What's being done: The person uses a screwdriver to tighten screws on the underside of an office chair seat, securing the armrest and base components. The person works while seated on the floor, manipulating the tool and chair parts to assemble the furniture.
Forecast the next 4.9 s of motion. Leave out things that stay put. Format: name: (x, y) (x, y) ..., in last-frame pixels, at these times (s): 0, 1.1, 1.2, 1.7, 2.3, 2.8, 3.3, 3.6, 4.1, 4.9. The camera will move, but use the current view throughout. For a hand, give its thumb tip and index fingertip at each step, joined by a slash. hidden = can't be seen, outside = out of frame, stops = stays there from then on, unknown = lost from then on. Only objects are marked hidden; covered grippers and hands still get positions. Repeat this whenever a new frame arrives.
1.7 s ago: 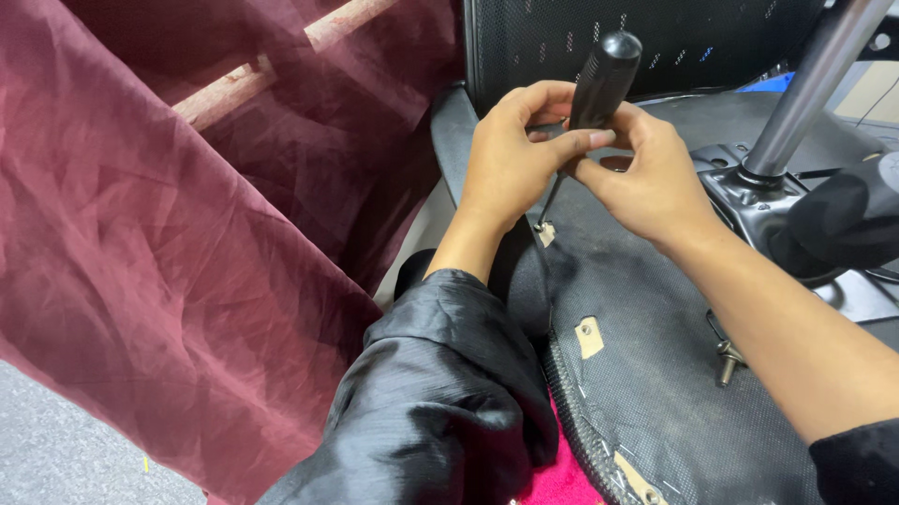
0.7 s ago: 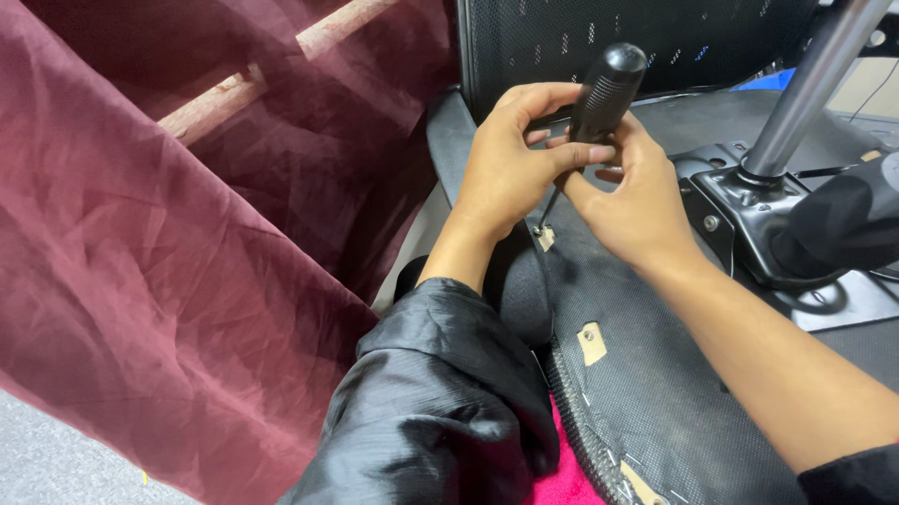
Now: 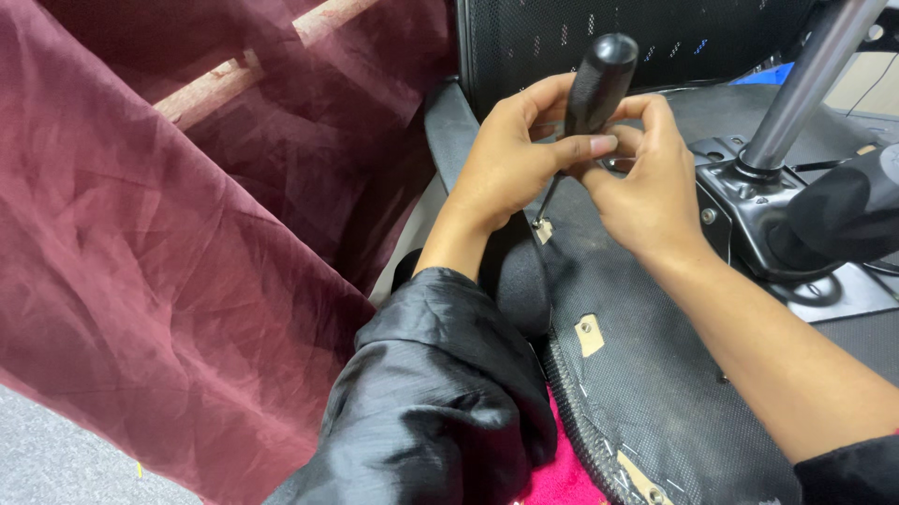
black-handled screwdriver: (587, 116) (591, 107) (585, 105) (588, 116) (607, 114) (597, 114) (596, 113) (595, 109) (584, 111) (595, 114)
left hand: (609, 147)/(605, 82) (608, 133)/(591, 80) (607, 133)/(590, 85) (619, 148)/(599, 97) (616, 149)/(602, 103) (617, 146)/(600, 90) (615, 147)/(588, 92) (613, 141)/(602, 84) (612, 146)/(587, 93) (621, 150)/(605, 101)
right hand: (576, 158)/(606, 118) (586, 141)/(583, 114) (581, 147)/(584, 110) (577, 156)/(580, 127) (579, 159)/(605, 108) (589, 155)/(587, 131) (576, 161)/(573, 130) (583, 154)/(599, 112) (571, 158)/(574, 116) (568, 164)/(580, 123)

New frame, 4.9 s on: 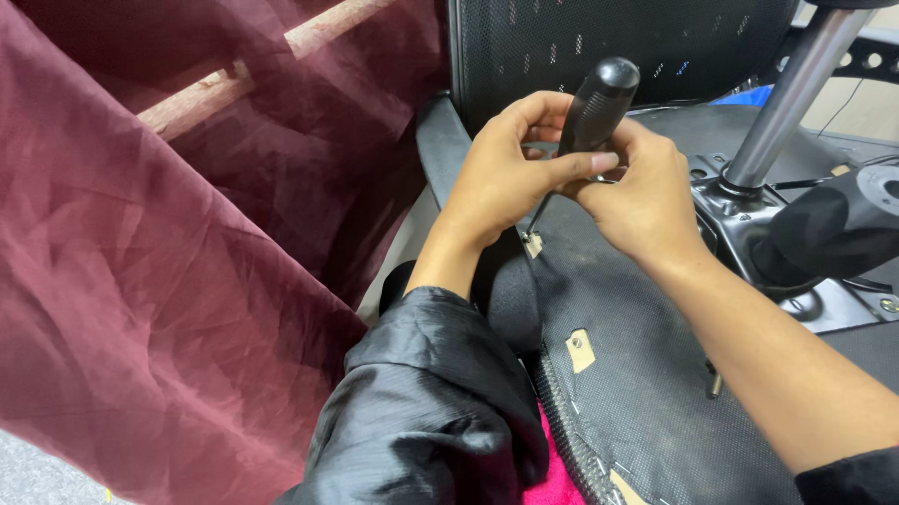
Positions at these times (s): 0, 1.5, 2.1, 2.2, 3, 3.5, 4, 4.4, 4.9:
right hand: (558, 180)/(569, 140) (578, 177)/(589, 137) (558, 179)/(576, 131) (562, 178)/(575, 134) (565, 181)/(573, 131) (573, 174)/(584, 106) (577, 181)/(584, 130) (568, 178)/(583, 113) (574, 183)/(592, 107)

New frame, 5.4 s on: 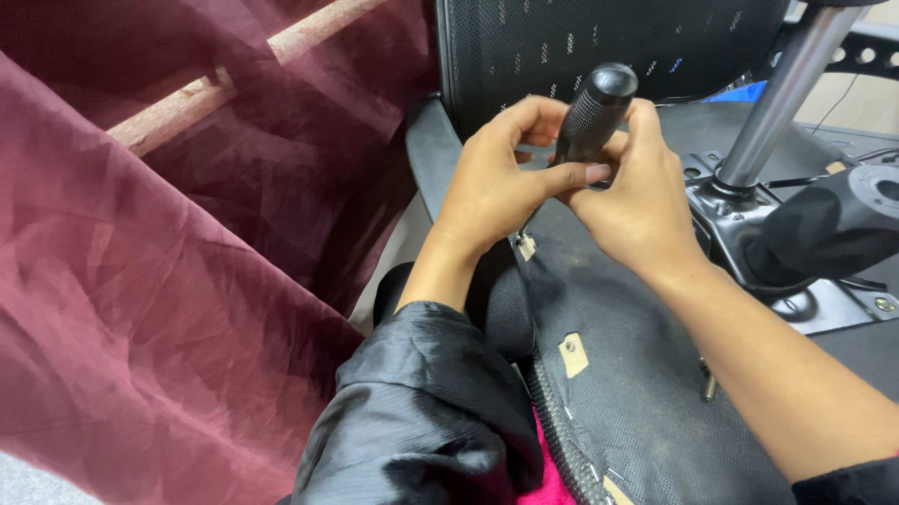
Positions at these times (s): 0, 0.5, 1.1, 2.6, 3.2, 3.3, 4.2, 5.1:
black-handled screwdriver: (580, 137) (563, 133) (579, 129) (557, 131) (572, 128) (570, 128) (569, 129) (562, 129)
left hand: (596, 177)/(578, 127) (579, 171)/(573, 122) stops
right hand: (561, 181)/(597, 116) (546, 184)/(547, 123) (564, 180)/(553, 150) (544, 190)/(544, 139) (558, 172)/(579, 117) (554, 177)/(567, 117) (563, 180)/(552, 147) (558, 182)/(558, 138)

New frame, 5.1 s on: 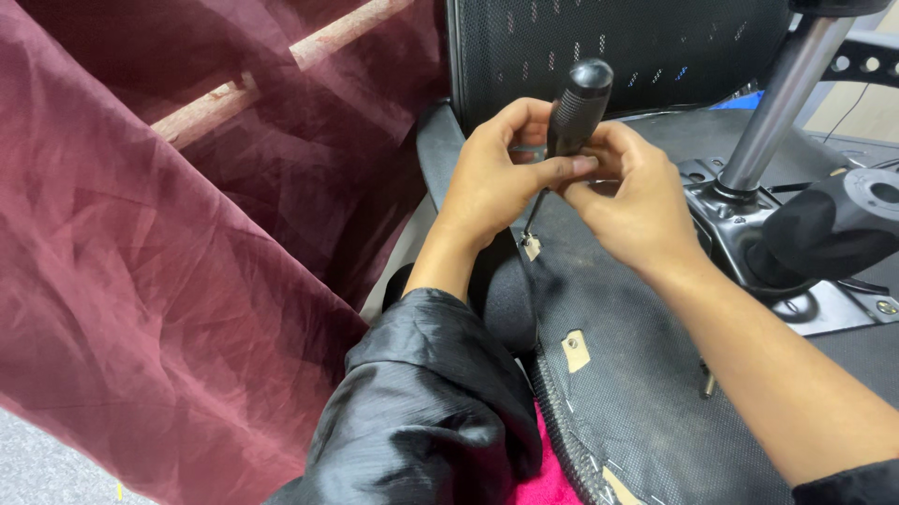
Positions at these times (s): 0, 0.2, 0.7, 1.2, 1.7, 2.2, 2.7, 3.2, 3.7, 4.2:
black-handled screwdriver: (569, 132) (574, 142) (558, 136) (576, 136) (595, 126) (577, 137) (578, 129) (563, 130) (566, 132) (575, 129)
left hand: (587, 168)/(571, 128) (596, 179)/(568, 134) (585, 179)/(591, 115) (585, 173)/(554, 138) (588, 157)/(579, 120) (605, 172)/(574, 148) (586, 164)/(569, 122) (590, 163)/(573, 112) (581, 170)/(549, 133) (577, 170)/(575, 116)
right hand: (564, 183)/(565, 140) (561, 191)/(560, 151) (567, 182)/(584, 123) (563, 188)/(572, 138) (579, 174)/(593, 117) (567, 183)/(577, 139) (569, 175)/(580, 117) (563, 172)/(587, 117) (556, 191)/(565, 127) (572, 177)/(573, 106)

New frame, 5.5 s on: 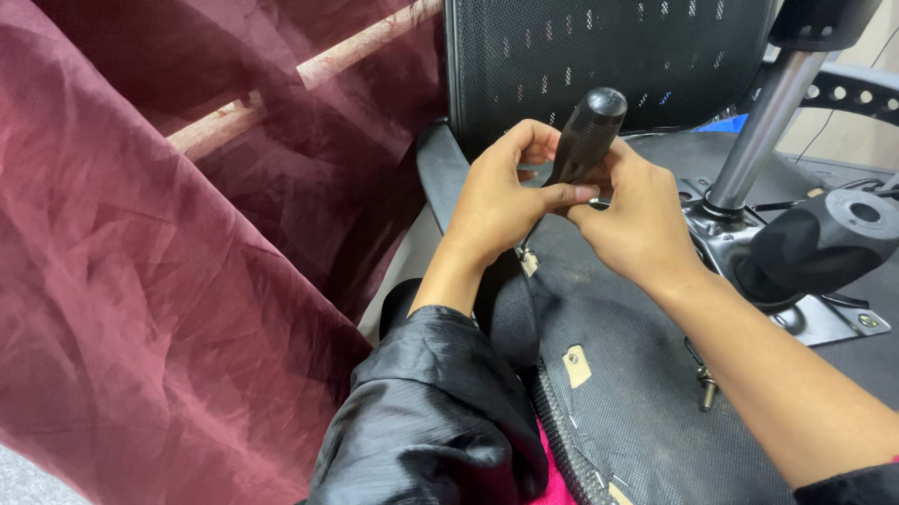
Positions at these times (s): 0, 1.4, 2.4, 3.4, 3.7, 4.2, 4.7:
left hand: (591, 195)/(568, 152) (585, 181)/(569, 144) (594, 191)/(587, 139) (586, 168)/(573, 114) stops
right hand: (567, 204)/(572, 155) (565, 197)/(582, 149) (585, 201)/(585, 143) (576, 185)/(579, 108) (575, 189)/(577, 112) stops

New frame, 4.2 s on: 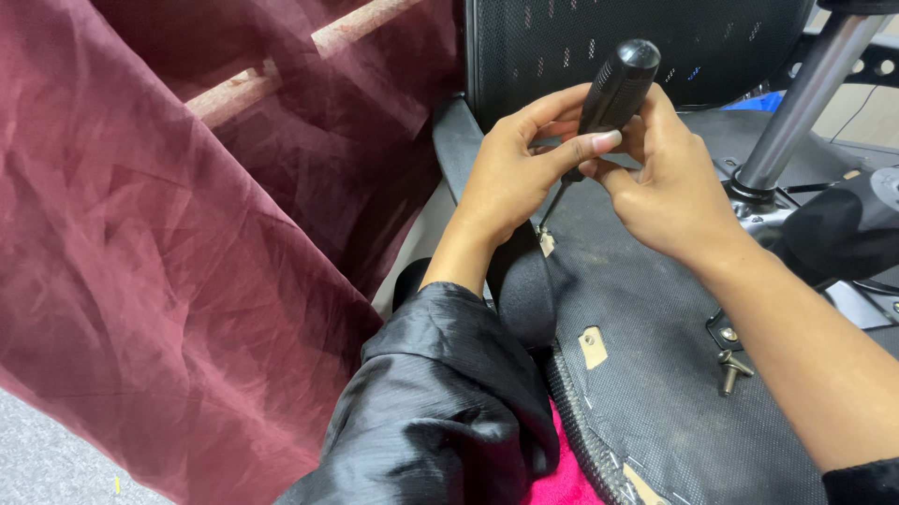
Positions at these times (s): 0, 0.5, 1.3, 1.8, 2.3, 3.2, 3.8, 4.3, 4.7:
black-handled screwdriver: (601, 116) (602, 118) (601, 116) (599, 117) (590, 120) (607, 135) (595, 126) (597, 130) (574, 119)
left hand: (610, 144)/(602, 89) (612, 145)/(602, 90) (610, 144)/(601, 88) (610, 143)/(601, 89) (613, 147)/(588, 101) (619, 172)/(587, 135) (602, 159)/(583, 111) (611, 168)/(594, 115) (596, 143)/(582, 101)
right hand: (601, 162)/(604, 84) (601, 163)/(603, 87) (600, 162)/(603, 84) (600, 163)/(602, 82) (576, 161)/(612, 111) (577, 177)/(590, 150) (580, 181)/(579, 119) (585, 177)/(604, 114) (585, 162)/(593, 121)

